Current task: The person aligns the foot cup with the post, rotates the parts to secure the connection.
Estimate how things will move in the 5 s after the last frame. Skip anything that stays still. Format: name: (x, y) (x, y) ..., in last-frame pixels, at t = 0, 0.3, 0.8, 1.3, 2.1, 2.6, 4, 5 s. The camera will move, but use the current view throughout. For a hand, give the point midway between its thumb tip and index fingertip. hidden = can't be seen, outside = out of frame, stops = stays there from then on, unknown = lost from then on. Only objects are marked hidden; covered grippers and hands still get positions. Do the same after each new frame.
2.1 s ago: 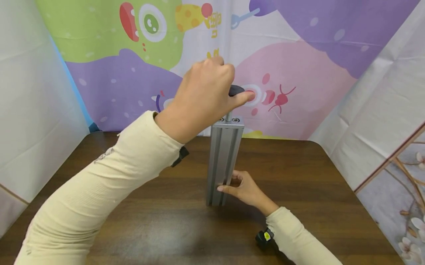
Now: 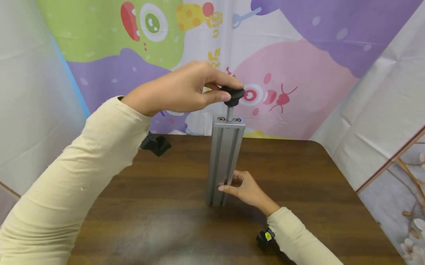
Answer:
left hand: (232, 98) (237, 97) (232, 103) (237, 100) (237, 92) (239, 90) (236, 90) (233, 92)

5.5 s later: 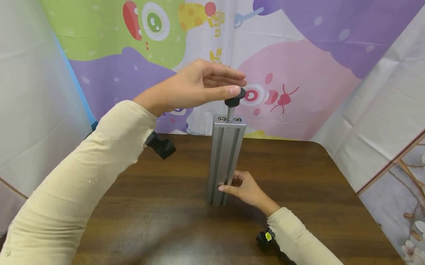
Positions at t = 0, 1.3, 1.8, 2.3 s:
left hand: (238, 89) (235, 95) (241, 90) (237, 102)

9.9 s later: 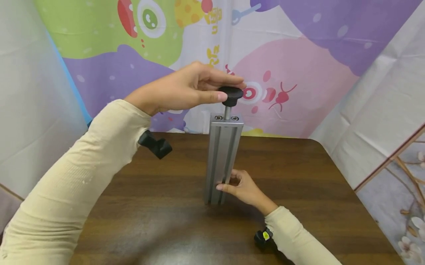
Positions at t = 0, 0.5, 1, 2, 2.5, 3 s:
left hand: (232, 92) (235, 95) (231, 100) (232, 105) (234, 102) (236, 97)

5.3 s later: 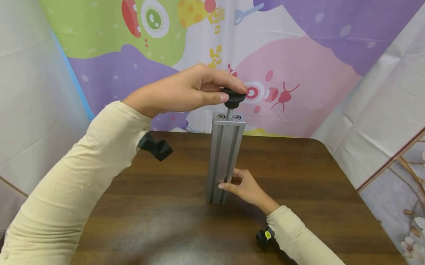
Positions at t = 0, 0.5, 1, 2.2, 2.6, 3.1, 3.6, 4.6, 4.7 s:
left hand: (234, 99) (237, 91) (234, 99) (234, 100) (238, 102) (236, 95) (236, 102) (238, 94) (233, 97)

